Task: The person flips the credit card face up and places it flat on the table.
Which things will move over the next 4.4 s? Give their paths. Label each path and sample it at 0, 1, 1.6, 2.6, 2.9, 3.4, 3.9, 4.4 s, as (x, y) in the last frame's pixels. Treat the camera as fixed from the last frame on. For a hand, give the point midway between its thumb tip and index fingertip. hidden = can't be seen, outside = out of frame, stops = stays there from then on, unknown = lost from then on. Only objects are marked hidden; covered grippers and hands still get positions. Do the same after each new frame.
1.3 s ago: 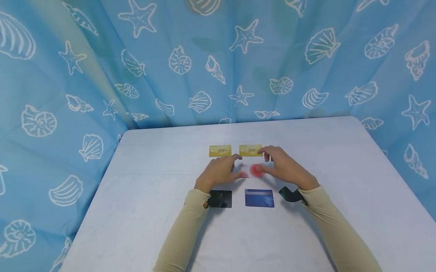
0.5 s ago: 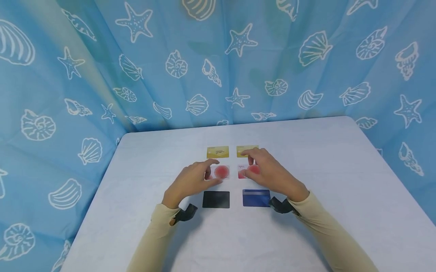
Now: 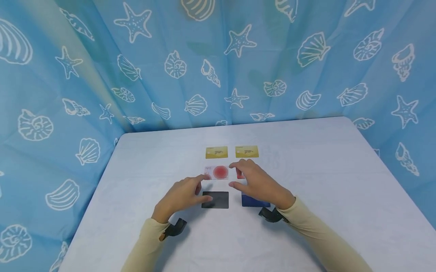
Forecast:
left hand: (214, 188) (210, 197) (210, 197) (210, 197) (209, 197) (210, 197) (212, 196) (217, 191)
right hand: (233, 175) (228, 196) (229, 198) (230, 197) (229, 198) (228, 197) stops

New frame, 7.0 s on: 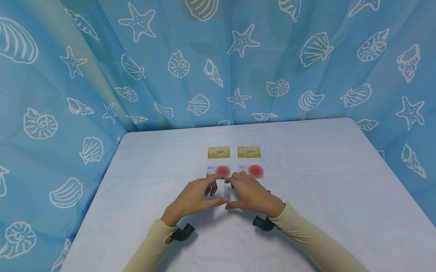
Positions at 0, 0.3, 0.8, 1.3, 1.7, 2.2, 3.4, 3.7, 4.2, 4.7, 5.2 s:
black credit card: (225, 190) (226, 190) (223, 188) (220, 189) (219, 190) (218, 193) (218, 197) stops
left hand: (229, 190) (229, 190) (224, 186) (217, 187) (215, 189) (213, 192) (212, 196) (212, 197) (212, 197) (212, 197) (215, 189)
right hand: (229, 194) (229, 194) (231, 192) (232, 192) (232, 192) (232, 193) (231, 196) (231, 197) (231, 197) (231, 196) (237, 178)

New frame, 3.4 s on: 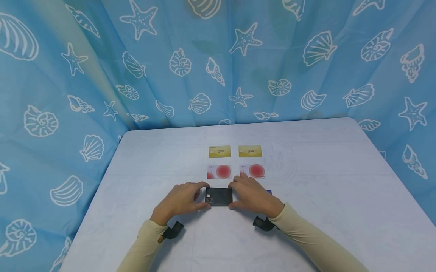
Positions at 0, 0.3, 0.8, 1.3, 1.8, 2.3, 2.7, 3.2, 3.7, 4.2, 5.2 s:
left hand: (213, 196) (213, 197) (213, 196) (213, 196) (216, 188) (230, 182) (244, 191) (247, 195) stops
right hand: (232, 196) (232, 196) (232, 196) (232, 196) (238, 178) (259, 172) (266, 179) (269, 194) stops

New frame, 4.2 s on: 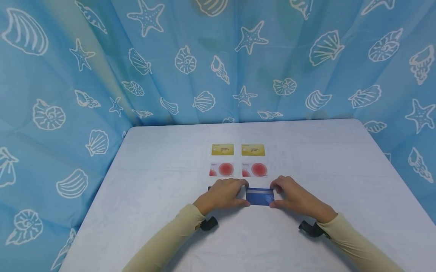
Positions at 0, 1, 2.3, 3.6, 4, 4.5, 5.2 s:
left hand: (251, 194) (250, 193) (253, 191) (263, 189) stops
right hand: (271, 195) (272, 195) (272, 192) (267, 189) (265, 188) (266, 191) (260, 195)

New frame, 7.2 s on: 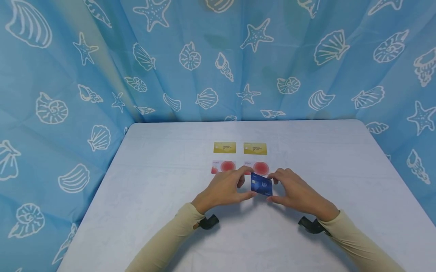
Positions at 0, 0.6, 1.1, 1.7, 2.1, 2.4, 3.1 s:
blue VIP credit card: (262, 184) (261, 187) (260, 189) (260, 192) stops
left hand: (257, 182) (254, 185) (251, 188) (250, 190) stops

